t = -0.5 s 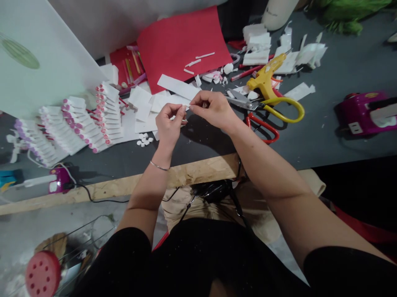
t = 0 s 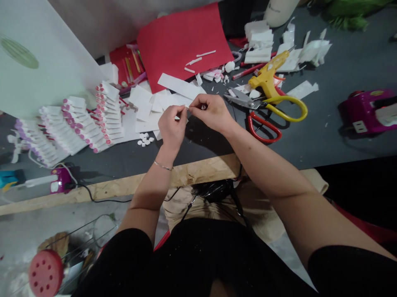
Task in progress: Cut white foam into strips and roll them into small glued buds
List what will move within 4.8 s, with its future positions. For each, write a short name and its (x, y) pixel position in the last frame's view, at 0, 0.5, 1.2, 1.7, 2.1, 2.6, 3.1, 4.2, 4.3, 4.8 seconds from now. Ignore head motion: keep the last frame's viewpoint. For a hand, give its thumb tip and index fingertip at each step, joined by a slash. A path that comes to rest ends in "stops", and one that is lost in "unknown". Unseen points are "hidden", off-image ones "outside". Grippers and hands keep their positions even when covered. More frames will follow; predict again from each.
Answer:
left hand: (186, 108)/(186, 113) (187, 109)/(189, 111) (189, 107)/(185, 109) (186, 109)/(187, 112) (189, 107)/(189, 110) (188, 105)/(188, 104) (186, 105)/(186, 106) (188, 107)/(191, 106) stops

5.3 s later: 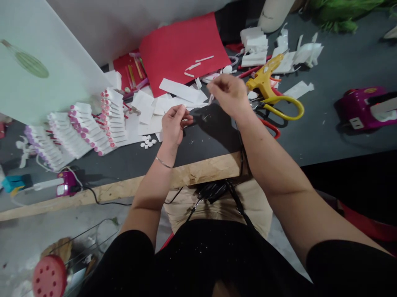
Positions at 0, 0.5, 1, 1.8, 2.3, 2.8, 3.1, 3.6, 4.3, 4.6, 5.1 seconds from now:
left hand: (184, 102)/(185, 111) (188, 102)/(184, 117) (192, 104)/(185, 114) (188, 109)/(189, 110) (186, 110)/(188, 105) (188, 109)/(185, 109) (189, 111)/(185, 110) (194, 109)/(190, 113) (191, 110)/(186, 112) (190, 109)/(184, 113) (197, 115)/(189, 113)
right hand: (205, 86)/(205, 89) (192, 109)/(189, 108) (192, 109)/(191, 110) (190, 107)/(186, 110) (189, 108)/(188, 112) (188, 110)/(188, 112) (191, 111)/(187, 110) (194, 111)/(192, 110) (190, 111)/(192, 114) stops

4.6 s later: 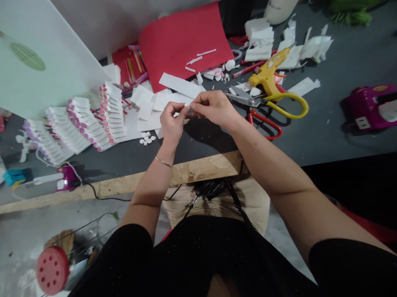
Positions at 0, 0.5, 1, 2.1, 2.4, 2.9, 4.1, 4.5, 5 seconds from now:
small white foam bud: (189, 106) (190, 108) (192, 114) (188, 105) (186, 105) (188, 106) (189, 104) (186, 99) (188, 102)
left hand: (190, 106)/(184, 109) (197, 112)/(188, 109) (199, 120)/(192, 119) (188, 101)/(184, 113) (185, 100)/(184, 112) (189, 101)/(187, 112) (190, 105)/(191, 106) (185, 103)/(187, 99) (188, 100)/(185, 112)
right hand: (189, 107)/(191, 112) (190, 110)/(192, 113) (190, 118)/(197, 120) (191, 105)/(189, 108) (190, 106)/(187, 108) (191, 108)/(186, 109) (179, 106)/(196, 113) (185, 102)/(189, 108) (186, 107)/(184, 105)

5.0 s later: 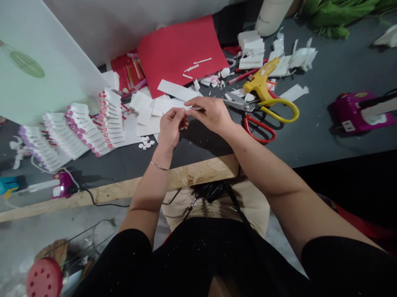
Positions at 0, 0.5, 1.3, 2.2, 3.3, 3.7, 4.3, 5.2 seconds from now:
small white foam bud: (187, 108) (192, 114) (188, 111) (188, 111) (191, 113) stops
left hand: (187, 106)/(184, 117) (195, 117)/(192, 118) (191, 111)/(187, 113) (189, 109)/(189, 112) (193, 115)/(192, 113) (194, 115)/(194, 112) (195, 115)/(194, 111) (196, 112)/(195, 113)
right hand: (185, 112)/(183, 110) (189, 118)/(196, 120) (191, 114)/(188, 115) (181, 110)/(193, 115) (184, 115)/(195, 118) (184, 114)/(197, 117) stops

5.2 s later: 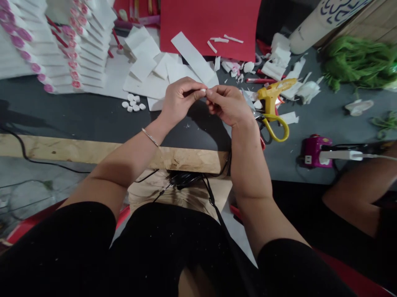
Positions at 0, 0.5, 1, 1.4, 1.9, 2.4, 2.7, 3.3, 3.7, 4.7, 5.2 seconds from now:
left hand: (209, 92)/(204, 94) (210, 97)/(203, 91) (210, 93)/(201, 92) (208, 91)/(200, 92) (208, 93)/(199, 92) (204, 97)/(196, 96) (202, 102)/(197, 99) (207, 95)/(199, 96) (206, 95)/(200, 96) (203, 92)/(195, 93) (205, 100)/(195, 98)
right hand: (198, 87)/(207, 99) (200, 89)/(209, 98) (198, 89)/(207, 100) (198, 88)/(206, 99) (203, 92)/(208, 99) (202, 96)/(209, 103) (201, 99)/(212, 105) (200, 94)/(208, 102) (195, 91)/(206, 100) (194, 89)/(205, 100) (196, 98)/(202, 102)

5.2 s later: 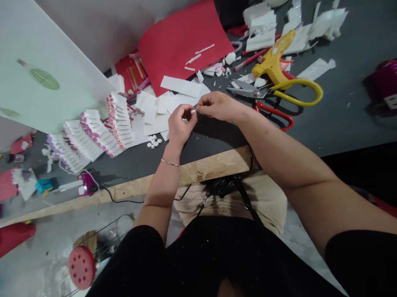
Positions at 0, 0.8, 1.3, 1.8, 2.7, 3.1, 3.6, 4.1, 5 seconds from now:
small white foam bud: (194, 111) (191, 110) (189, 106) (186, 105) (188, 106) (190, 105) (193, 104) (195, 106) (197, 109)
scissors with red and yellow handles: (272, 97) (272, 97) (268, 97) (249, 112) (216, 126) (216, 125) (235, 107) (247, 104) (247, 104)
left hand: (201, 111)/(193, 114) (194, 109)/(191, 111) (191, 106)/(190, 107) (186, 106)/(185, 106) (191, 104)/(187, 109) (194, 105)/(190, 109) (193, 106)/(194, 106) (199, 107)/(194, 110) (202, 110)/(197, 116)
right hand: (194, 113)/(200, 114) (197, 103)/(198, 108) (269, 114)/(270, 99) (238, 124)/(240, 105) (203, 136)/(214, 130) (200, 132)/(215, 130) (236, 118)/(233, 99) (197, 107)/(191, 106) (198, 107)/(198, 109)

